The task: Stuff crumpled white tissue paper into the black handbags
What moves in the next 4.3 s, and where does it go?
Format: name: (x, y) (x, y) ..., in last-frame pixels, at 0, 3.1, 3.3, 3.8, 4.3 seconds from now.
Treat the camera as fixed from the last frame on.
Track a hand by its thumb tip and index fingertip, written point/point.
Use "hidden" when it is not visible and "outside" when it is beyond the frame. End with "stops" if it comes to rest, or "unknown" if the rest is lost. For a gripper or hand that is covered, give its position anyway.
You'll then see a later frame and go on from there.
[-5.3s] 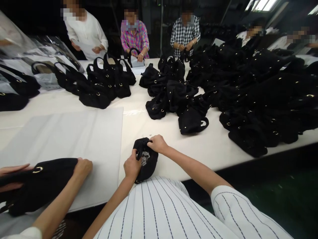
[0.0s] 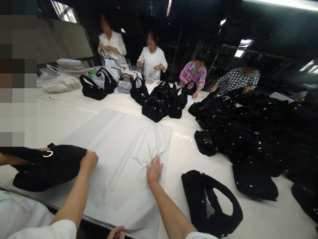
white tissue paper sheet: (122, 166) outside outside hidden outside
left hand: (126, 199)/(124, 195) outside/(316, 147) unknown
right hand: (150, 166)/(152, 160) outside outside outside outside

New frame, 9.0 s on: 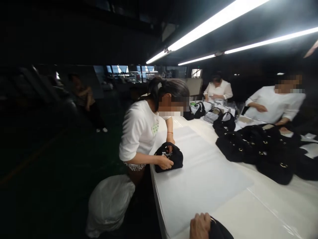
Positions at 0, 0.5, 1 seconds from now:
black handbag with gold rings: (219, 230) outside outside
left hand: (214, 225)/(214, 216) outside/(216, 219) outside/(218, 229)

